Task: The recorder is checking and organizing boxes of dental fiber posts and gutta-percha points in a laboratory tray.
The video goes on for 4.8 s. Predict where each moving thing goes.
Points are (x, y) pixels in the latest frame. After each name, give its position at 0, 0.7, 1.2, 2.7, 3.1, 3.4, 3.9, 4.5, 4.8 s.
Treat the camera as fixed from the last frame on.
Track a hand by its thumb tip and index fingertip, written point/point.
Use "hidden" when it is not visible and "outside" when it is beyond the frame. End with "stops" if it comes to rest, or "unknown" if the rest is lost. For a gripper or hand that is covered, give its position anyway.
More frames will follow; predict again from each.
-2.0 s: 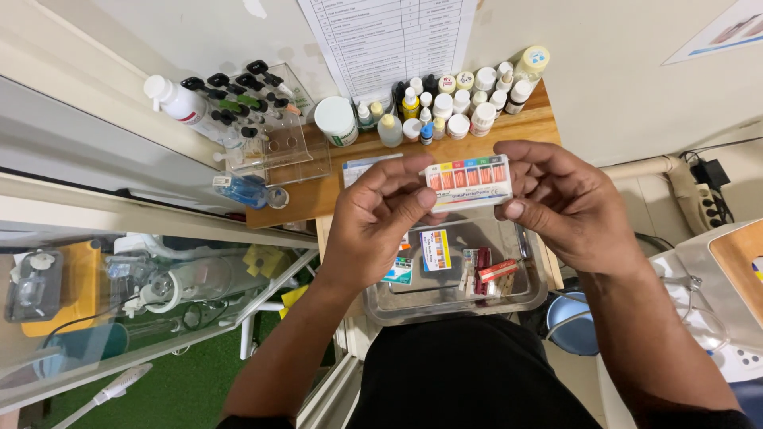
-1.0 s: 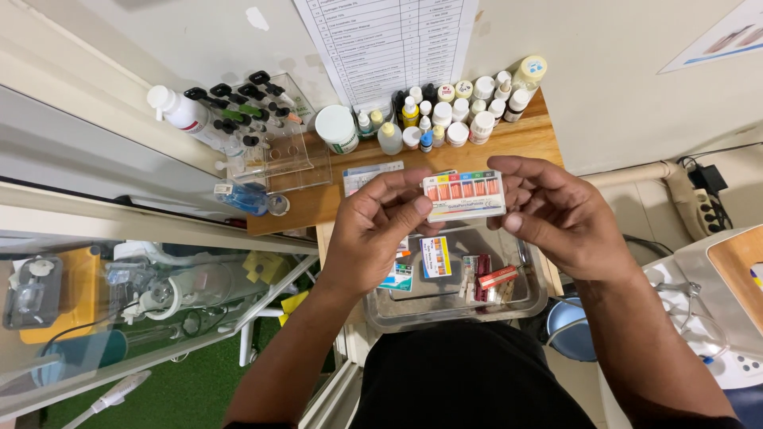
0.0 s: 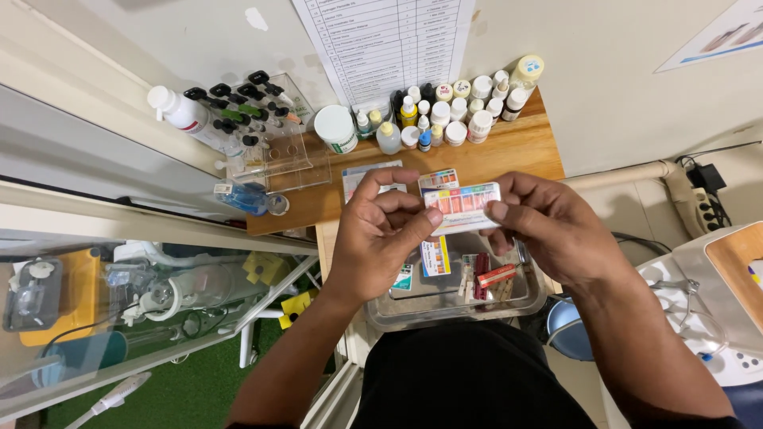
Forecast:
white gutta-percha box with multicolor strip: (463, 209) (462, 208) (460, 208) (467, 206) (468, 205) (467, 205) (465, 204) (456, 212) (455, 232)
left hand: (435, 215)/(418, 178) (441, 225)/(443, 204) (440, 223)/(443, 204) (418, 207)/(434, 201) (420, 206)/(436, 202) (419, 207)/(434, 202) (418, 207)/(434, 202) (430, 217)/(438, 214) (436, 233)/(438, 229)
right hand: (499, 206)/(486, 203) (495, 206)/(495, 220) (493, 205)/(496, 221) (518, 193)/(496, 213) (518, 192)/(498, 213) (517, 191)/(499, 213) (514, 191)/(499, 216) (484, 216)/(475, 187) (466, 241)/(462, 219)

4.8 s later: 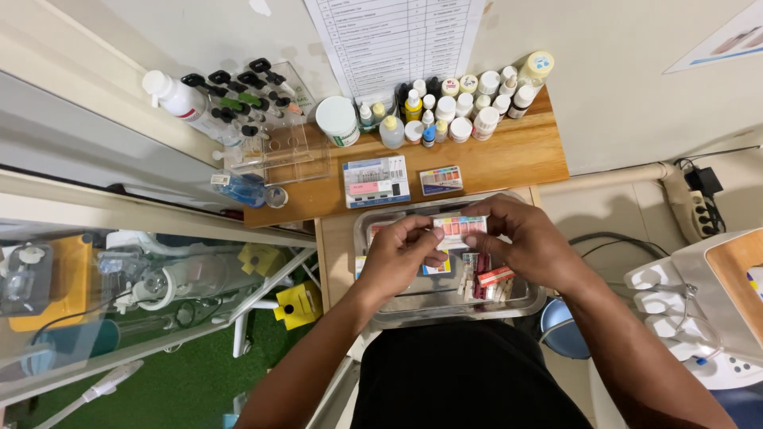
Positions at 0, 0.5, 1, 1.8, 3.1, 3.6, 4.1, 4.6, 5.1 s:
white gutta-percha box with multicolor strip: (459, 231) (465, 213) (495, 188) (488, 177) (479, 176) stops
gutta-percha box with blue label: (361, 266) (361, 266) (361, 266) hidden (376, 269) (393, 256) (446, 201) (465, 184) (481, 170)
left hand: (438, 231)/(440, 227) (442, 213)/(447, 207) (452, 216)/(448, 205) (424, 245)/(415, 231) (364, 289)/(369, 245) (381, 276)/(379, 231) (432, 232)/(407, 182) (447, 224)/(428, 152) (461, 221)/(438, 141)
right hand: (469, 240)/(465, 218) (477, 235)/(477, 198) (506, 210)/(503, 176) (497, 201)/(493, 168) (420, 255)/(420, 229) (408, 282)/(402, 243) (455, 231)/(468, 178) (487, 222)/(501, 159) (515, 224)/(531, 135)

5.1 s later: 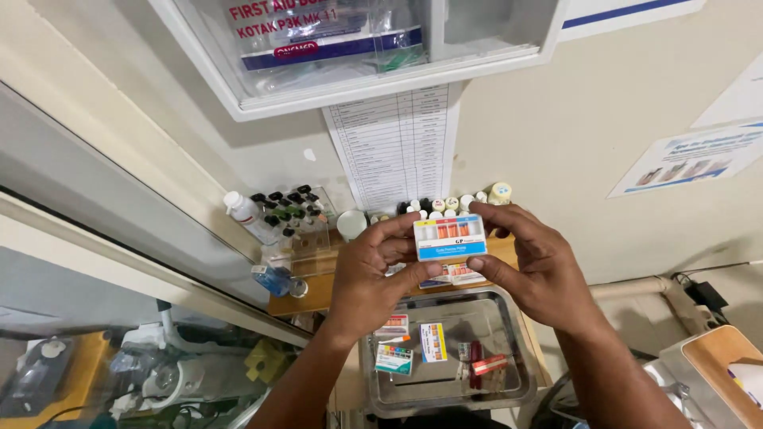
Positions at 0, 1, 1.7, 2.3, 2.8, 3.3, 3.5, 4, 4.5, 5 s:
gutta-percha box with blue label: (449, 237) (457, 225) (447, 251) (447, 266) (456, 240) stops
left hand: (436, 267)/(419, 217) (444, 256)/(425, 200) (436, 275)/(425, 234) (435, 290)/(425, 250) (441, 270)/(427, 217) stops
right hand: (470, 267)/(471, 210) (478, 253)/(479, 196) (464, 274)/(464, 229) (466, 289)/(464, 246) (480, 266)/(477, 212) stops

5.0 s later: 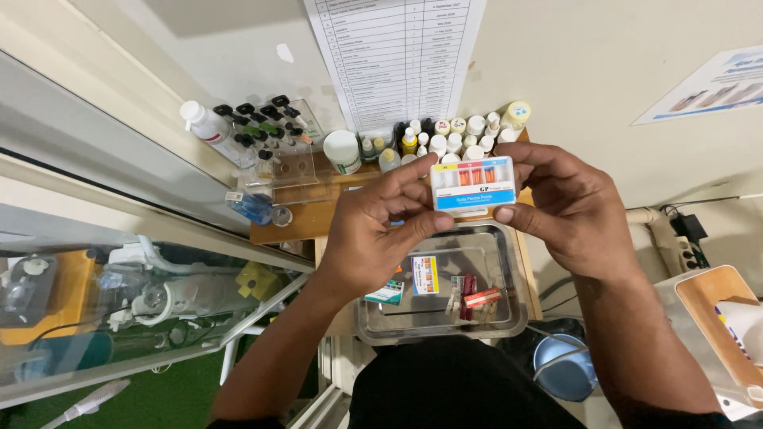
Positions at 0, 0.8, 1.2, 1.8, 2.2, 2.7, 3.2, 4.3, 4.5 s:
gutta-percha box with blue label: (472, 184) (460, 213) (453, 266) (440, 245) (437, 209) (436, 210) (438, 209) (442, 204) (442, 204)
left hand: (444, 222)/(436, 154) (438, 239)/(434, 191) (444, 284)/(435, 252) (439, 253)/(430, 229) (402, 260)/(398, 242) (400, 256)/(397, 239) (396, 253)/(392, 237) (382, 255)/(382, 243) (377, 254)/(378, 246)
right hand: (499, 213)/(500, 153) (481, 238)/(486, 187) (467, 282)/(457, 246) (459, 261)/(444, 229) (452, 224)/(444, 199) (451, 227)/(442, 203) (449, 226)/(442, 202) (416, 272)/(409, 255) (407, 276)/(398, 253)

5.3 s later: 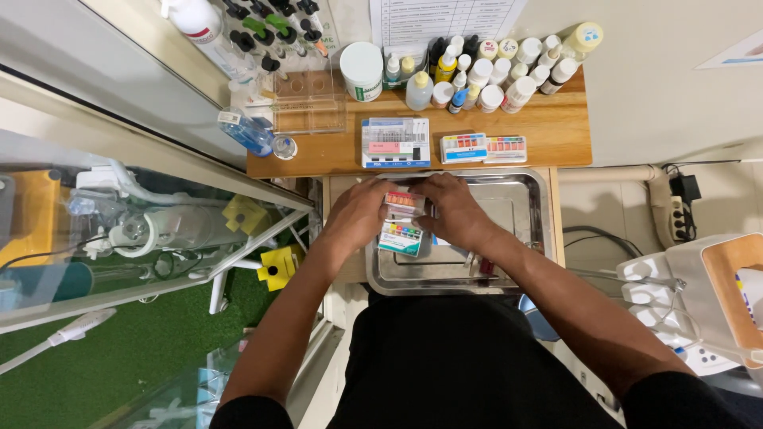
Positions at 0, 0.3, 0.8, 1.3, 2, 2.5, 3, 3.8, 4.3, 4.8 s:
clear gutta-percha box with red strip: (404, 204) (419, 195) (497, 184) (659, 153) (669, 147) (645, 151) (638, 150) (647, 148) stops
left hand: (383, 208)/(393, 190) (388, 202)/(393, 189) (450, 210)/(448, 160) (501, 192)/(502, 131) (499, 189)/(501, 124) (497, 192)/(499, 126) stops
right hand: (421, 226)/(412, 193) (431, 220)/(425, 186) (489, 216)/(480, 166) (538, 196)/(577, 138) (539, 195)/(583, 146) (537, 194)/(580, 146) stops

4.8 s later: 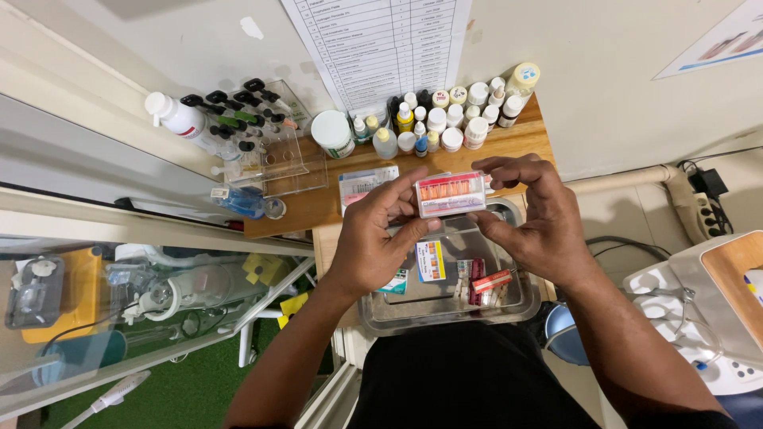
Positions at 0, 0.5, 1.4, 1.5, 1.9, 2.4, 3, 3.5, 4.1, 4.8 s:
clear gutta-percha box with red strip: (451, 194) (450, 195) (450, 197) (448, 197) (446, 195) (445, 196) (480, 171) (475, 180) stops
gutta-percha box with yellow strip: (430, 261) (430, 261) (430, 261) (430, 261) (430, 261) (430, 261) (430, 261) (430, 261) (430, 261) (429, 245)
left hand: (436, 224)/(426, 169) (434, 224)/(426, 170) (437, 227)/(430, 172) (439, 229)/(429, 170) (433, 223)/(421, 169) (433, 223)/(424, 171) (414, 215)/(406, 173) (405, 236)/(403, 207) (401, 231)/(398, 202) (413, 241)/(412, 218)
right hand: (477, 218)/(498, 179) (476, 219)/(496, 181) (469, 213)/(496, 177) (467, 215)/(491, 178) (469, 218)/(491, 177) (471, 216)/(489, 173) (500, 200)/(492, 153) (493, 199)/(483, 167) (455, 247)/(452, 201) (449, 273)/(412, 230)

